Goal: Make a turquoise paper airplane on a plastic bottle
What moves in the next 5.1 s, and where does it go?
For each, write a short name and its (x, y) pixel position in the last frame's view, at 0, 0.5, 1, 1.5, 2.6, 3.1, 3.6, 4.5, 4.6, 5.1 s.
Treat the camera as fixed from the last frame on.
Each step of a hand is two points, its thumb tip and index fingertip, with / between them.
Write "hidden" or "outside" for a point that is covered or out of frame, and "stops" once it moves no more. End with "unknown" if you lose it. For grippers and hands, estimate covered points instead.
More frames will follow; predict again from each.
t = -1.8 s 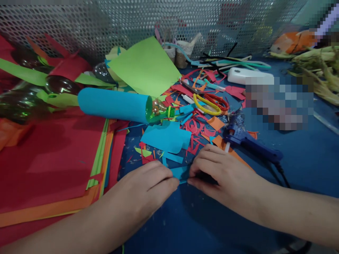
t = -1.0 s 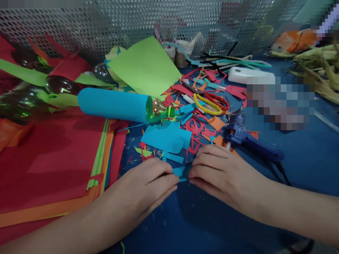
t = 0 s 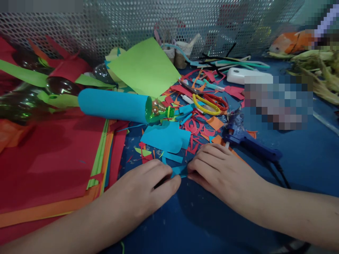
narrow folded turquoise paper strip: (180, 171) (181, 171) (182, 170) (182, 170) (183, 169) (184, 174) (184, 180) (183, 176) stops
left hand: (172, 183)/(174, 186) (175, 183)/(179, 187) (170, 181)/(179, 180) (172, 177)/(178, 180) (170, 176)/(176, 176) (163, 202)/(179, 187) (163, 223)/(178, 201) (173, 175)/(170, 162) (174, 176)/(171, 167) (179, 180)/(176, 176)
right hand: (188, 171)/(192, 174) (189, 174)/(192, 175) (190, 170)/(195, 177) (191, 172)/(190, 177) (188, 171)/(190, 169) (188, 176)/(184, 170) (189, 191)/(190, 182) (190, 183)/(197, 185) (190, 183)/(197, 184) (188, 180)/(192, 181)

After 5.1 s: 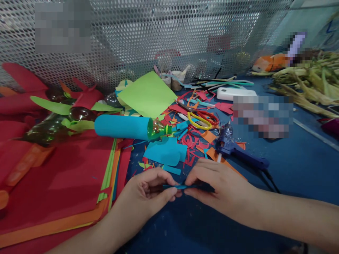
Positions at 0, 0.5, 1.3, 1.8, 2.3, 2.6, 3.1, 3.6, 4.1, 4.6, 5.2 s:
narrow folded turquoise paper strip: (181, 187) (177, 171) (156, 154) (150, 158) (150, 163) (151, 167) (161, 173) (178, 189) (175, 188) (170, 180) (169, 179)
scissors with yellow and red handles: (198, 118) (198, 118) (232, 163) (202, 205) (199, 206) (200, 205) (203, 148) (193, 119) (198, 119) stops
left hand: (178, 190)/(175, 186) (175, 176)/(164, 176) (151, 162)/(142, 164) (140, 174)/(128, 174) (143, 179)/(132, 178) (144, 178)/(135, 178) (163, 177)/(151, 176) (180, 192)/(168, 191) (179, 192)/(169, 190) (178, 189)/(172, 178) (175, 183)/(173, 178)
right hand: (186, 190)/(189, 190) (208, 123)/(207, 123) (244, 187)/(212, 165) unknown

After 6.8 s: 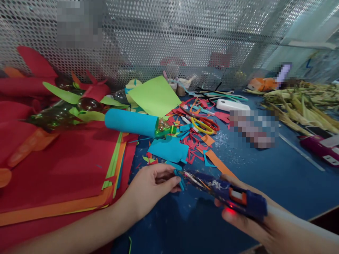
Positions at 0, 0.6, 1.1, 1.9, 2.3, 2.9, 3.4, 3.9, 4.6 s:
narrow folded turquoise paper strip: (180, 181) (180, 181) (180, 180) (180, 179) (180, 180) (179, 177) (178, 174) (178, 173) (179, 171)
dark blue hot glue gun: (233, 195) (233, 200) (230, 196) (232, 199) (228, 195) (233, 202) (236, 206) (248, 169) (230, 151)
left hand: (183, 180)/(180, 180) (184, 180)/(180, 180) (186, 180)/(182, 178) (184, 179)/(180, 178) (184, 181)/(181, 178) (183, 179)/(177, 173) (183, 175)/(175, 171) (182, 172)/(174, 169) (183, 172)/(172, 171)
right hand: (226, 218)/(210, 189) (218, 212)/(212, 203) (217, 210)/(206, 191) (224, 211)/(220, 207) (216, 206)/(216, 204) (225, 214)/(226, 212) (227, 218)/(227, 214) (245, 178)/(242, 169) (217, 162)/(218, 160)

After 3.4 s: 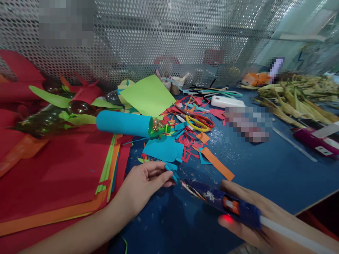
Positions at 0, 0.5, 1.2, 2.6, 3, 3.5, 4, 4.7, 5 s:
narrow folded turquoise paper strip: (172, 174) (172, 173) (172, 171) (176, 179) (175, 178) (174, 167) (177, 169) (188, 136) (184, 137)
dark blue hot glue gun: (229, 203) (242, 165) (223, 148) stops
left hand: (177, 175)/(169, 171) (176, 172)/(168, 169) (176, 172)/(166, 172) (168, 184)/(173, 184) (167, 182)/(175, 183) (166, 174)/(167, 174) (168, 178)/(171, 176) (153, 153)/(157, 144) (153, 154)/(156, 140)
right hand: (220, 216)/(222, 211) (239, 174)/(236, 165) (210, 160)/(212, 158) (183, 180)/(180, 183) (183, 179)/(176, 182) (186, 168)/(182, 175) (180, 173)/(181, 170) (198, 137)/(190, 139) (195, 138)/(184, 138)

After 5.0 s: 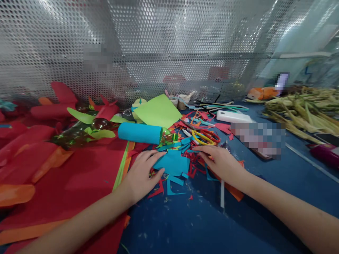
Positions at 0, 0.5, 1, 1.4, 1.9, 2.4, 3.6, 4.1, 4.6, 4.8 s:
narrow folded turquoise paper strip: (191, 151) (193, 154) (189, 171) (184, 184) (196, 152) (194, 152) (198, 150) (195, 155) (192, 160) (191, 160)
rounded turquoise paper wing: (172, 163) (175, 170) (181, 203) (189, 203) (195, 173) (196, 174) (194, 179) (195, 178) stops
left hand: (161, 167)/(165, 154) (169, 173)/(163, 155) (179, 198)/(174, 203) (183, 203)/(181, 190) (154, 169)/(158, 175) (158, 152)/(161, 154) (189, 161)/(187, 160) (190, 165)/(181, 150) (189, 164)/(190, 162) (188, 165)/(189, 162)
right hand: (202, 153)/(192, 152) (200, 156)/(197, 155) (193, 173)/(191, 169) (190, 184)/(189, 183) (200, 155)/(199, 153) (200, 154)/(198, 153) (204, 152)/(205, 151) (200, 159)/(203, 157) (201, 167)/(201, 162) (201, 165)/(200, 163)

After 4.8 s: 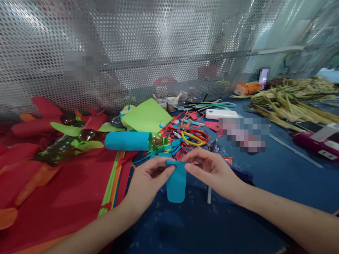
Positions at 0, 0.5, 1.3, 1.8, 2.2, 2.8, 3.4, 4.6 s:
narrow folded turquoise paper strip: (176, 163) (178, 165) (181, 169) (177, 167) (178, 167) (183, 171) (190, 187) (180, 172)
dark blue hot glue gun: (218, 148) (218, 148) (218, 148) (218, 148) (218, 148) (218, 148) (218, 148) (239, 174)
rounded turquoise paper wing: (176, 183) (176, 185) (167, 162) (171, 146) (172, 145) (177, 154) (180, 170) (189, 176)
left hand: (174, 169)/(175, 165) (172, 169)/(174, 166) (169, 175)/(178, 168) (171, 172)/(175, 168) (170, 171)/(174, 167) (177, 172)/(178, 169) (183, 190)/(185, 193) (177, 175)/(184, 174)
right hand: (184, 168)/(184, 166) (184, 167)/(187, 167) (188, 170)/(183, 169) (188, 168)/(183, 167) (186, 170)/(183, 168) (187, 176)/(186, 174) (197, 179)/(193, 181) (240, 188)/(234, 197)

